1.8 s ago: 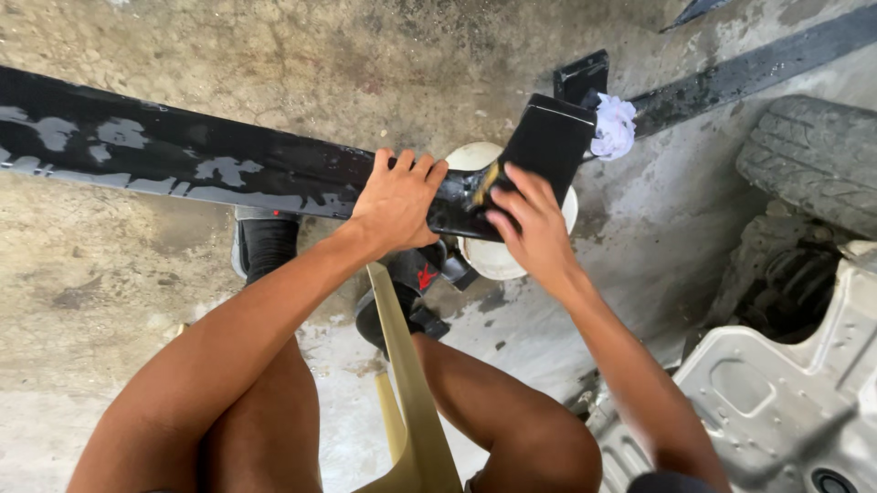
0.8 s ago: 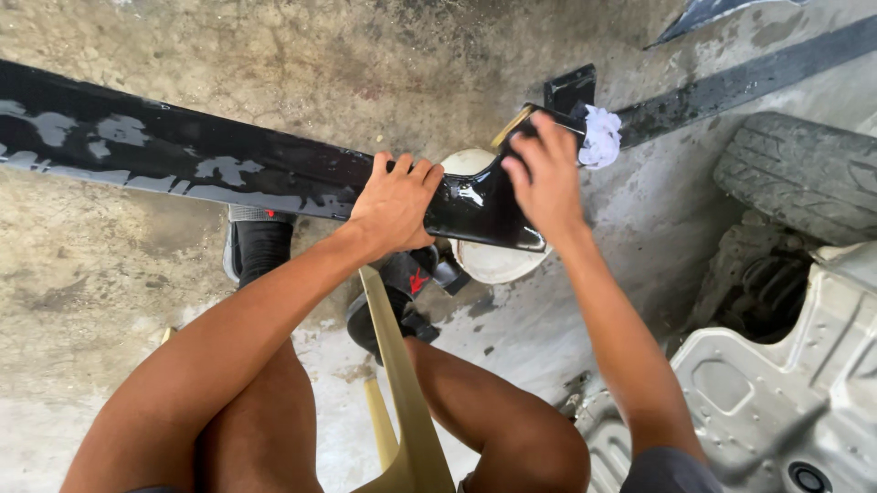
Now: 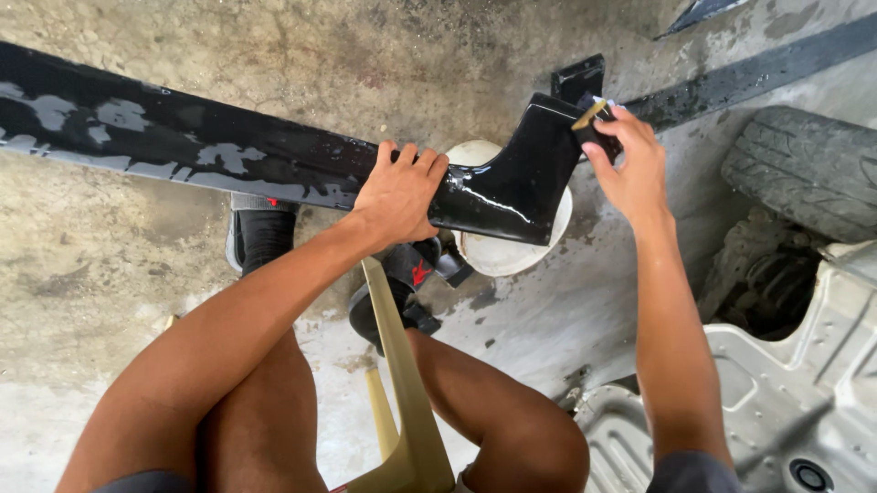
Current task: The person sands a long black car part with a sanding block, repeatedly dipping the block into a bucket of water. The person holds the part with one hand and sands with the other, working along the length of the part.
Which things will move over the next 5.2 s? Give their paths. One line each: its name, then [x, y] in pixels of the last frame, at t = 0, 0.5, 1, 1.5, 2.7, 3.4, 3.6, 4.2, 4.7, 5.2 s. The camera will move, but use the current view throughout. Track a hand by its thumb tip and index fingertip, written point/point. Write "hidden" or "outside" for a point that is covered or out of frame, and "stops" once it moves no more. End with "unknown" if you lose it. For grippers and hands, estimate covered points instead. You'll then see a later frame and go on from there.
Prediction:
long black car side skirt: [308, 164] [306, 169] [303, 169] [300, 171] [307, 176] [310, 171] [309, 174] [310, 178] stops
yellow and black sanding block: [598, 127] [558, 111] [522, 112] [498, 143] [542, 149] [510, 196] [478, 167] [494, 146] [486, 164] [441, 202]
left hand: [433, 231]/[438, 158] [427, 235]/[433, 163] [424, 234]/[429, 165] [421, 234]/[423, 165] [418, 235]/[422, 168] [422, 230]/[422, 163] [420, 235]/[420, 168] [422, 240]/[420, 174] [419, 236]/[422, 172] [413, 238]/[417, 175]
right hand: [582, 147]/[595, 124] [544, 139]/[558, 117] [513, 141]/[524, 122] [494, 169]/[503, 151] [526, 168]/[539, 152] [500, 215]/[507, 199] [474, 190]/[481, 175] [488, 172]/[497, 157] [480, 187]/[489, 172] [445, 223]/[450, 206]

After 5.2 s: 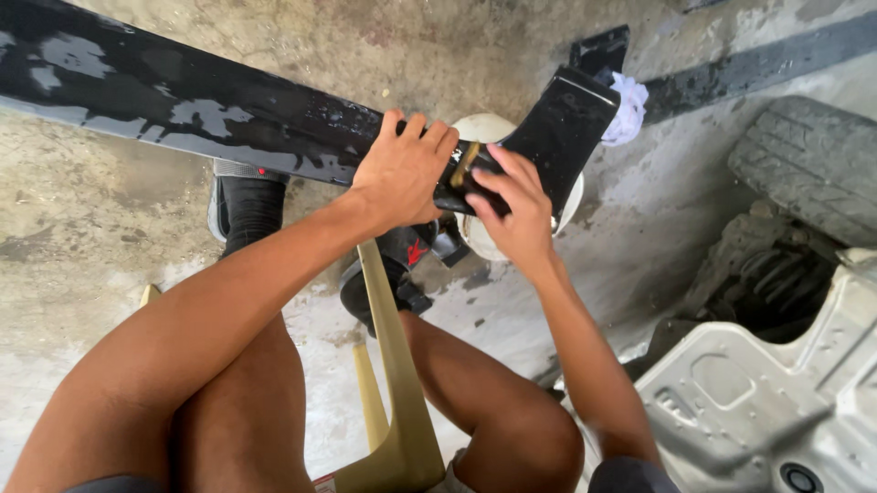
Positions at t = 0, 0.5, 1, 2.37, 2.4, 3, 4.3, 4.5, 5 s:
long black car side skirt: [308, 133] [309, 134] [312, 138] [307, 139] [309, 137] [341, 130] [291, 117] [288, 121] [268, 112]
yellow and black sanding block: [477, 170] [480, 186] [480, 190] [585, 216] [583, 228] hidden [562, 144] [472, 139] [524, 91]
left hand: [437, 214]/[448, 133] [434, 214]/[446, 133] [440, 218]/[446, 135] [432, 213]/[440, 136] [432, 212]/[440, 135] [450, 200]/[472, 121] [370, 202]/[385, 87] [351, 194]/[361, 93] [346, 187]/[350, 102]
right hand: [479, 198]/[488, 176] [477, 215]/[484, 196] [477, 220]/[485, 198] [564, 224]/[582, 211] [569, 235]/[588, 225] [483, 170]/[491, 151] [542, 168]/[553, 152] [470, 172]/[477, 155] [507, 131]/[515, 115]

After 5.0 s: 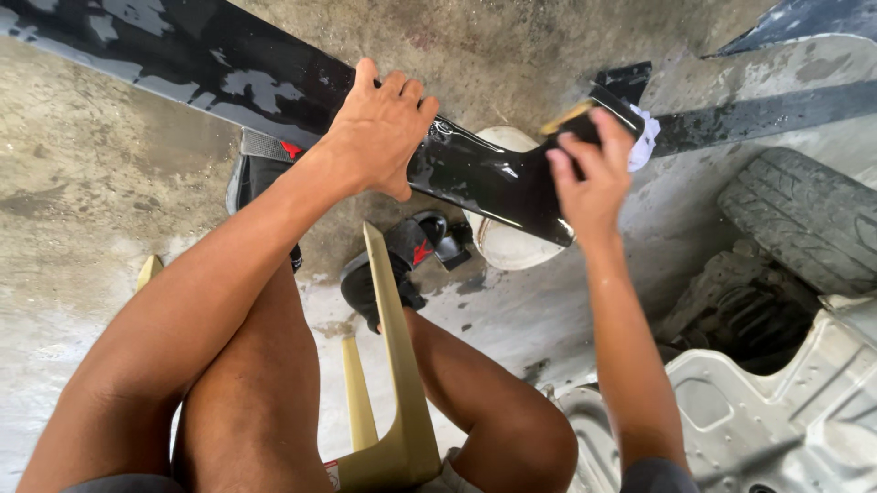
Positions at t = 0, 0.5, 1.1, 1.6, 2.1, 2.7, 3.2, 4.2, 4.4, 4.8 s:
yellow and black sanding block: [574, 126] [580, 134] [541, 180] [517, 174] [496, 164] [453, 161] [447, 166] [457, 160] [516, 219] [493, 191]
right hand: [552, 160]/[563, 146] [557, 159]/[573, 146] [538, 207]/[549, 193] [511, 202]/[521, 187] [490, 196]/[500, 178] [459, 201]/[464, 181] [453, 205]/[458, 186] [468, 205]/[471, 185] [514, 244]/[514, 228] [497, 225]/[502, 210]

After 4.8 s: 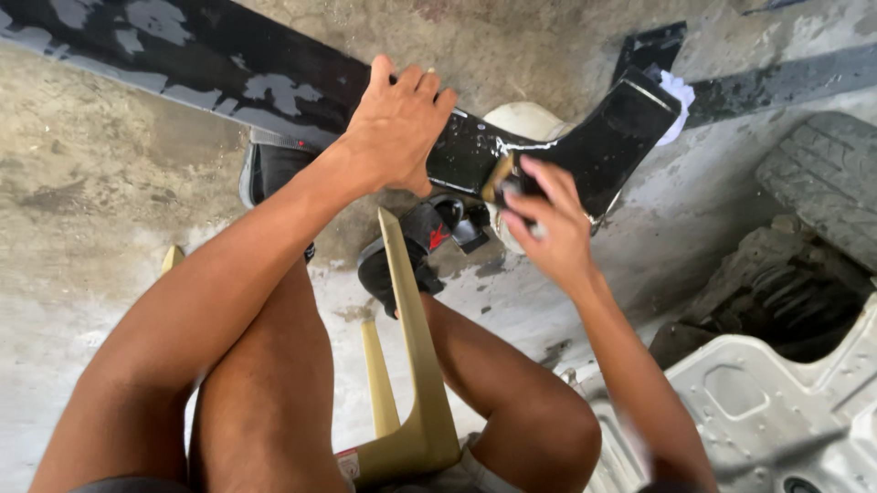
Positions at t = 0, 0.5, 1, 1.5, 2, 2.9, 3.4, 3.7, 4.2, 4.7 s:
yellow and black sanding block: [508, 182] [551, 144] [598, 120] [611, 121] [603, 125] [620, 133] [591, 149] [560, 204] [549, 224] [502, 212]
right hand: [513, 217]/[518, 202] [547, 179]/[557, 163] [577, 156]/[591, 141] [584, 158]/[599, 142] [587, 161]/[603, 145] [599, 161]/[614, 142] [579, 181]/[590, 159] [553, 237]/[560, 216] [543, 253]/[548, 238] [507, 232]/[508, 230]

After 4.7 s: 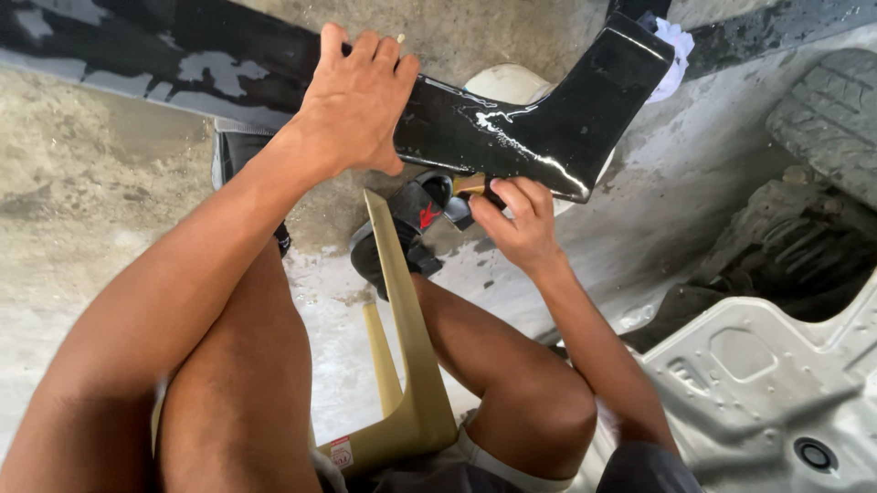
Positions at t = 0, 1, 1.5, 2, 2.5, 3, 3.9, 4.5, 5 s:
yellow and black sanding block: [474, 188] [578, 208] [570, 207] [577, 211] [567, 217] [577, 194] [549, 177] [541, 157] [486, 169]
right hand: [482, 209]/[481, 207] [560, 221]/[574, 212] [550, 220]/[566, 210] [553, 224]/[570, 214] [550, 228]/[564, 220] [558, 219]/[574, 212] [536, 204]/[552, 192] [532, 191]/[546, 176] [490, 202]/[500, 186]

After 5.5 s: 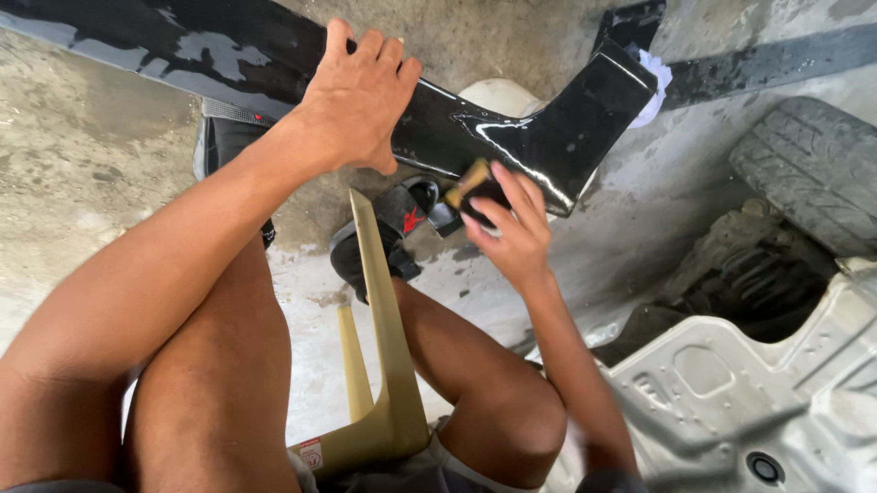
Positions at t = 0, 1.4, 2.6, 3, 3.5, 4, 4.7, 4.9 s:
long black car side skirt: [310, 68] [369, 100] [409, 95] [406, 98] [424, 123] [408, 123] [410, 122] [375, 96]
yellow and black sanding block: [477, 189] [503, 214] [497, 175] [609, 205] [608, 226] [589, 256] [578, 268] [560, 230]
left hand: [383, 165]/[400, 66] [326, 146]/[388, 45] [366, 134]/[378, 61] [359, 139]/[385, 63] [350, 154]/[388, 82] [368, 165]/[419, 77] [341, 171]/[402, 46] [239, 126]/outside
right hand: [471, 215]/[481, 203] [501, 225]/[506, 204] [496, 191]/[506, 190] [584, 212]/[602, 213] [591, 234]/[609, 224] [572, 268]/[589, 265] [563, 279]/[576, 270] [545, 247]/[557, 234]

